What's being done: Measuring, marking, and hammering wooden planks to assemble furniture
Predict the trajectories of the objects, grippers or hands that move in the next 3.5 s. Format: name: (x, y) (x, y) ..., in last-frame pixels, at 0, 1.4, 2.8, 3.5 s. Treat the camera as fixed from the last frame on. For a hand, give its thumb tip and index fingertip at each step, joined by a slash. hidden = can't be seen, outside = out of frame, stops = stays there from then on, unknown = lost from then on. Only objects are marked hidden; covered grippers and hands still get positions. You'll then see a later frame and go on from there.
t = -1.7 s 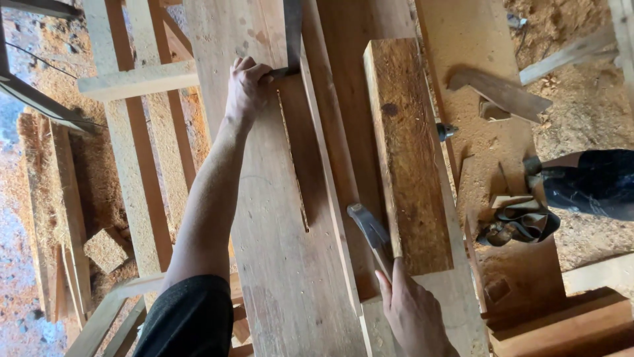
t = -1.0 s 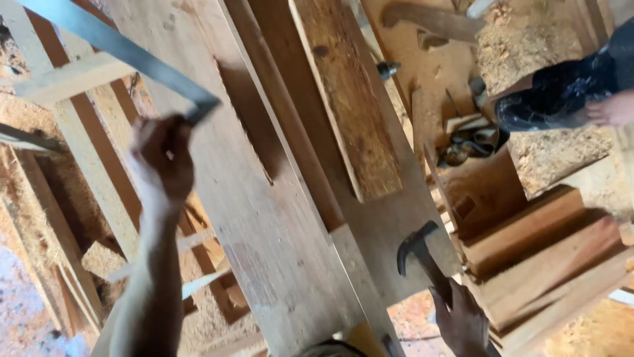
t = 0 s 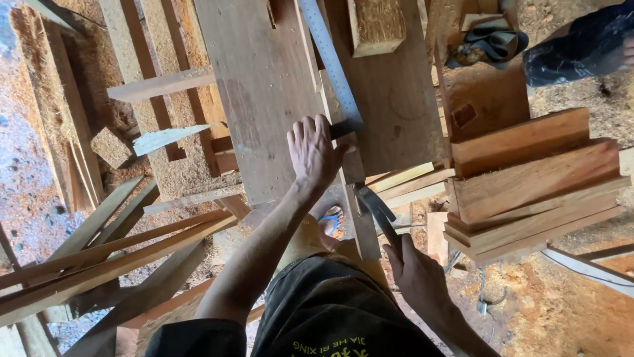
metal try square: (332, 64) outside (239, 180) (156, 296)
claw hammer: (388, 230) (385, 220) (386, 162) (386, 162)
left hand: (355, 147)/(322, 132) (272, 42)/(274, 31) (291, 244)/(288, 245) (187, 314)/(182, 319)
right hand: (385, 251)/(399, 252) (383, 241)/(392, 240) (397, 167)/(405, 143) (287, 254)/(295, 231)

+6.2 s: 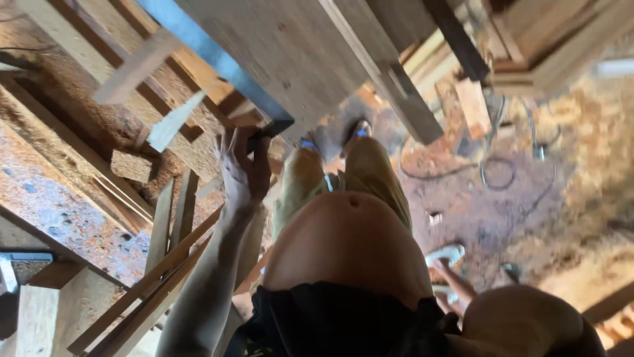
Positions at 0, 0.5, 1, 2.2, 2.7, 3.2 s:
metal try square: (223, 64) (214, 59) (221, 54) outside outside outside
claw hammer: (448, 25) (448, 25) (448, 25) outside outside outside
left hand: (269, 142)/(262, 138) (263, 144)/(258, 139) (272, 140)/(266, 136) outside outside (357, 62)/(245, 21)

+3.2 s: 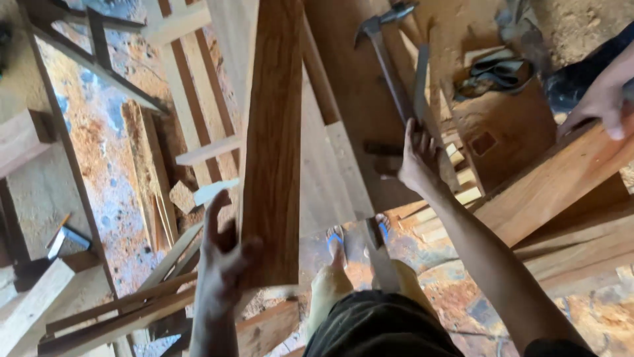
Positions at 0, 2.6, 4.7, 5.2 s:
thick brown wooden block: (272, 144) (279, 186) (318, 228) (324, 201)
left hand: (256, 238)/(229, 188) (294, 255)/(257, 226) (320, 239)/(296, 219) (328, 209)/(302, 189)
right hand: (378, 167)/(417, 115) (370, 149)/(378, 147) (367, 299)/(370, 283) (351, 283)/(353, 269)

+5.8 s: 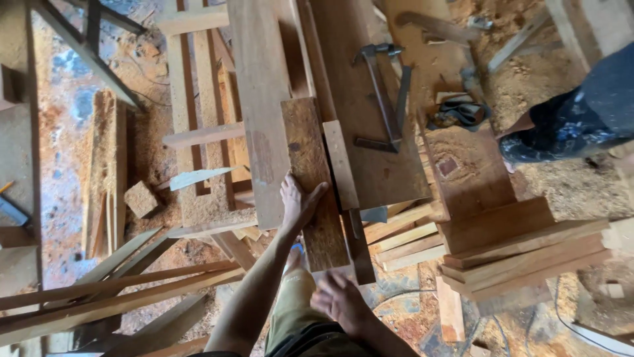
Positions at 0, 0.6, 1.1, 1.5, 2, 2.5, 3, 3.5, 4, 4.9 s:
thick brown wooden block: (314, 183) (304, 172) (307, 174) (309, 176) (313, 179) (316, 184) (311, 182) (309, 184) (307, 172) (306, 163)
curved wooden push stick: (438, 27) (438, 27) (436, 21) (372, 64) (381, 101) (385, 103) (392, 123) stops
right hand: (327, 273)/(321, 280) (455, 53)/(462, 47) (424, 25)/(448, 12) (362, 49)/(377, 52) (377, 85)/(397, 90) (379, 86)/(396, 90) (377, 184)/(381, 172) (329, 271)/(337, 246) (332, 256)/(332, 233) (331, 247)/(329, 220)

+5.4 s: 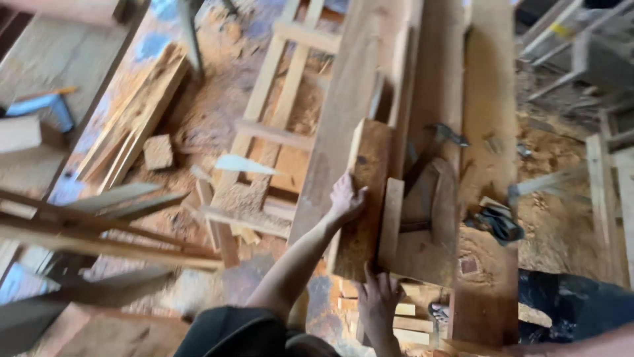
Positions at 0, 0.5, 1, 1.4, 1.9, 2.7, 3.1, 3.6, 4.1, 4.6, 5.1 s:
thick brown wooden block: (362, 198) (359, 196) (361, 190) (362, 187) (363, 186) (364, 178) (364, 176) (365, 169) (365, 165) (367, 160) (368, 154)
left hand: (367, 189)/(350, 172) (365, 184)/(348, 167) (366, 179)/(349, 161) (368, 176)/(350, 158) (367, 177)/(350, 158) (368, 170)/(351, 151) (369, 166)/(353, 148) (370, 160)/(354, 143) (372, 156)/(355, 139) (373, 151)/(355, 136) (373, 149)/(356, 132)
right hand: (353, 282)/(365, 264) (352, 278)/(364, 260) (352, 273)/(365, 254) (356, 272)/(366, 255) (345, 268)/(363, 228) (348, 257)/(365, 219) (346, 254)/(365, 213) (347, 244)/(364, 207) (349, 238)/(365, 201) (350, 232)/(367, 196) (347, 226)/(368, 191)

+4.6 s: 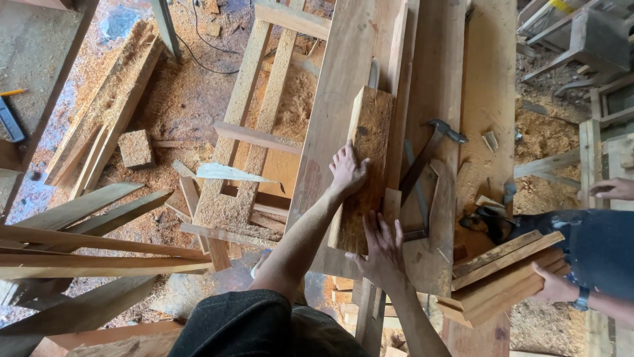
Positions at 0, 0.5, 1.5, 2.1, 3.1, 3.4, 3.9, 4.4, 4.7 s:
thick brown wooden block: (363, 171) (364, 164) (366, 156) (367, 151) (368, 144) (368, 141) (368, 135) stops
left hand: (368, 158)/(349, 140) (369, 156)/(350, 135) (369, 172)/(348, 149) (370, 168)/(349, 143) (372, 159)/(350, 135) (373, 157)/(351, 133) (373, 152)/(350, 127) (344, 213)/(359, 173) (343, 213)/(359, 172)
right hand: (346, 254)/(363, 214) (343, 248)/(365, 208) (347, 239)/(368, 198) (346, 235)/(368, 194) (350, 226)/(369, 185) (351, 222)/(369, 182) (351, 217)/(369, 177) (357, 217)/(372, 176) (364, 216)/(375, 179)

